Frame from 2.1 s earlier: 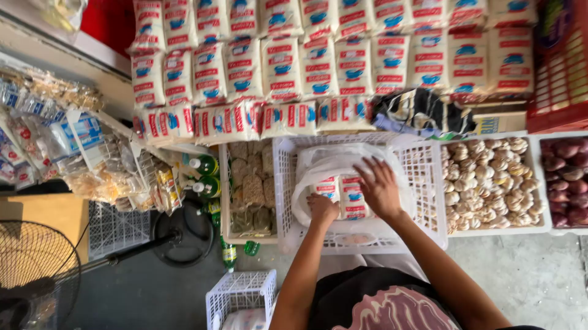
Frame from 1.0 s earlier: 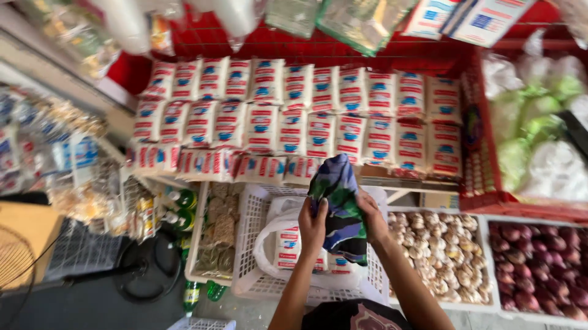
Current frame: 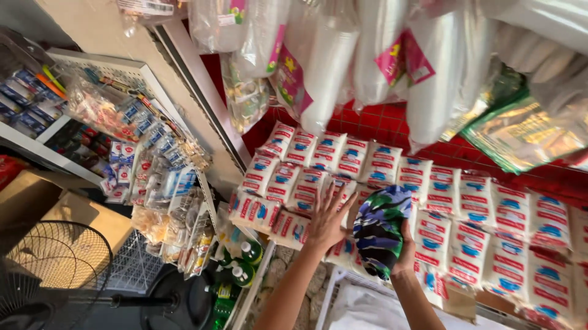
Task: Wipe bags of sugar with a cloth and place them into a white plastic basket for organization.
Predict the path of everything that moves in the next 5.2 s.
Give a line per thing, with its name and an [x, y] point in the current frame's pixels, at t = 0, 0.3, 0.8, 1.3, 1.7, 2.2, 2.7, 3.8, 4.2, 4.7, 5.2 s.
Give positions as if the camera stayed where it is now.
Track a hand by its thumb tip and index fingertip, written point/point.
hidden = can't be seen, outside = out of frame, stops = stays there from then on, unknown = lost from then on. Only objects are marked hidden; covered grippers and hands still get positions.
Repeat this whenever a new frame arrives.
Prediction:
dark patterned cloth: [381, 229] [382, 230] [381, 227] [394, 234] [498, 298] outside outside outside outside outside outside
white sugar bag with red and blue label: [337, 196] [337, 196] [332, 193] [346, 225] [432, 312] outside outside outside outside outside outside
left hand: [349, 233]/[356, 193] [346, 229]/[352, 191] [347, 217]/[347, 186] [324, 219]/[341, 210] [374, 293]/[425, 286] outside outside outside outside outside outside
right hand: [407, 220]/[384, 213] [407, 222]/[381, 218] [407, 222]/[379, 217] [423, 228]/[399, 219] [508, 301]/[499, 289] outside outside outside outside outside outside

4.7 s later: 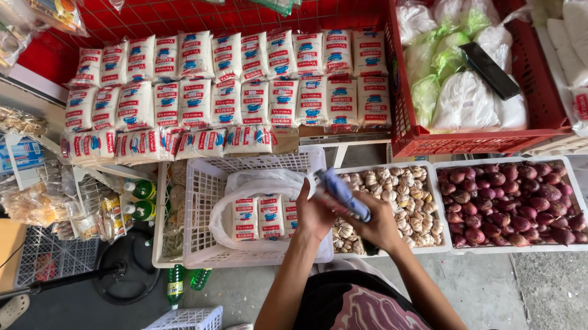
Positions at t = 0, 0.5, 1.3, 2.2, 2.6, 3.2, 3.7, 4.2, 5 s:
dark patterned cloth: [344, 200] [316, 203] [337, 186] [309, 137] stops
white sugar bag with red and blue label: [323, 194] [339, 186] [321, 212] [264, 213] [254, 215] [268, 196] [253, 203] [268, 214] [262, 226]
left hand: [303, 180]/[334, 178] [312, 190]/[327, 181] [309, 194]/[332, 190] [245, 212]/[263, 193] [232, 207]/[258, 187] [266, 223]/[244, 204] [259, 220]/[253, 204] [265, 221]/[266, 218] [254, 218]/[257, 223]
right hand: [344, 216]/[348, 196] [348, 230]/[309, 223] [344, 188]/[329, 171] [284, 176]/[273, 148] [274, 215]/[246, 202] [288, 205]/[283, 200] [276, 209]/[277, 197] [280, 219]/[277, 215] [269, 220]/[270, 221]

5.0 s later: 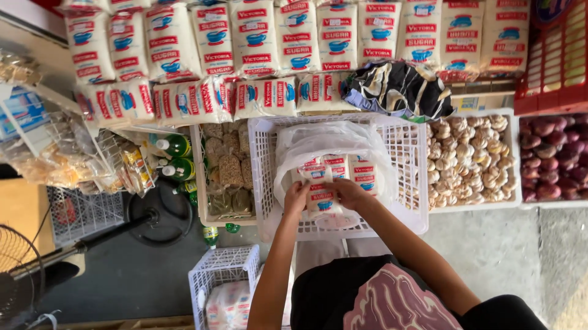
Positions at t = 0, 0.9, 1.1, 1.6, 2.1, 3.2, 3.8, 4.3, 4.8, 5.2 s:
dark patterned cloth: [398, 91] [398, 91] [398, 91] [398, 91] [398, 91] [398, 91] [401, 99] [427, 83] [419, 86] [438, 111]
white sugar bag with red and blue label: [320, 191] [307, 174] [305, 175] [304, 177] [306, 182] [306, 185] [321, 193] stops
white sugar bag with red and blue label: [321, 91] [321, 91] [321, 91] [321, 91] [321, 91] [321, 91] [321, 91] [321, 91] [321, 91] [350, 95]
left hand: [308, 181]/[309, 185] [309, 175]/[296, 170] [308, 178]/[298, 173] [306, 178]/[291, 171] [298, 173]/[290, 170] [307, 186]/[293, 172] [363, 137]/[357, 121] [366, 122]/[380, 90] [365, 125]/[373, 96] [370, 107]/[378, 82]
right hand: [324, 183]/[324, 183] [306, 185]/[317, 165] [308, 183]/[317, 165] [305, 196]/[319, 168] [306, 204]/[322, 173] [322, 187]/[330, 168] [391, 127]/[397, 97] [459, 91]/[453, 86] [462, 76]/[444, 71] [498, 100]/[466, 88]

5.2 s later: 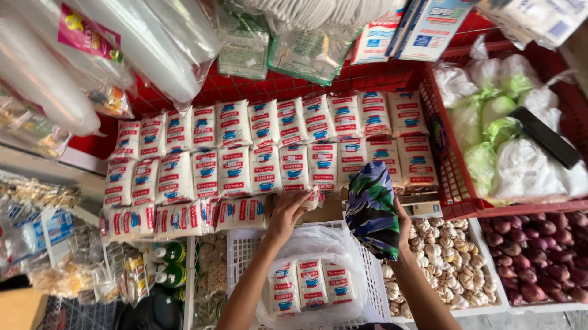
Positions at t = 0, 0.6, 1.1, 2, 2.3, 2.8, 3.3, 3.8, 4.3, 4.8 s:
dark patterned cloth: [373, 209] [378, 236] [387, 237] [427, 276] [430, 258] [415, 303] [428, 287] [412, 268] [435, 299] [400, 246]
white sugar bag with red and blue label: [297, 202] [371, 200] [389, 230] [398, 239] [424, 275] [427, 282] [426, 272] [401, 249] [399, 248] [384, 254]
left hand: [307, 209]/[309, 191] [353, 211]/[377, 205] [384, 258]/[396, 240] [380, 230]/[395, 222] [427, 271]/[440, 262] [435, 273]/[443, 254] [439, 269]/[435, 243] [419, 272]/[406, 237] [385, 234]/[411, 220] [383, 249]/[399, 237]
right hand: [397, 197]/[375, 191] [383, 273]/[393, 239] [379, 262]/[384, 230] [440, 280]/[443, 270] [456, 274]/[438, 266] [473, 292]/[447, 268] [454, 281]/[434, 266] [416, 296]/[424, 268] [437, 308]/[440, 292] [409, 258]/[415, 235]

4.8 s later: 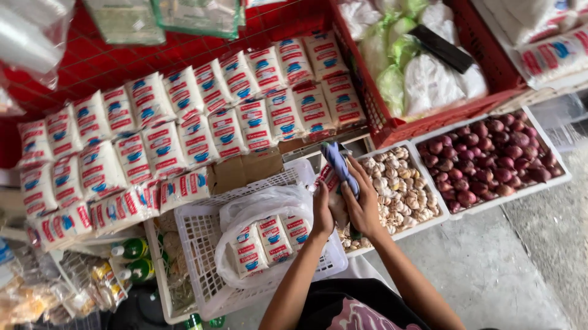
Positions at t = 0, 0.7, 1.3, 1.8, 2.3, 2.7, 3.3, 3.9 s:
dark patterned cloth: [342, 179] [260, 155] stops
white sugar bag with red and blue label: [332, 191] [248, 216] [249, 235] [280, 252] [286, 253] [278, 244] [271, 236] [271, 236]
left hand: [321, 184]/[336, 170] [222, 223]/[232, 197] [221, 238]/[239, 216] [273, 243]/[271, 236] [276, 243]/[276, 242] [272, 232]/[270, 234] [265, 224]/[259, 217] [263, 219]/[260, 216]
right hand: [343, 184]/[345, 163] [259, 189]/[239, 165] [260, 245]/[255, 232] [279, 248]/[277, 246] [287, 247]/[287, 250] [285, 248]/[286, 245] [280, 244]/[283, 235] [278, 247]/[285, 236]

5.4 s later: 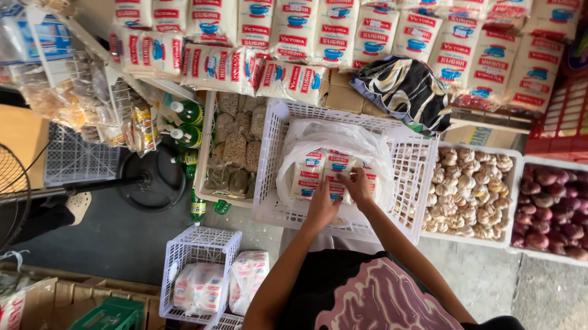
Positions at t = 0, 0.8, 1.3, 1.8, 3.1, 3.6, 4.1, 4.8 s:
white sugar bag with red and blue label: [337, 176] [343, 177] [345, 176] stops
left hand: [340, 200]/[327, 178] [340, 193]/[326, 175] [342, 197]/[338, 176] [341, 189]/[336, 175] [339, 186]/[329, 175] [334, 181]/[334, 179] [339, 176]/[335, 181] [425, 142]/[424, 132]
right hand: [338, 175]/[348, 171] [347, 168]/[354, 153] [345, 180]/[341, 161] [348, 184]/[342, 163] [344, 191]/[340, 164] [349, 195]/[342, 165] [354, 192]/[347, 166] [429, 169]/[408, 147]

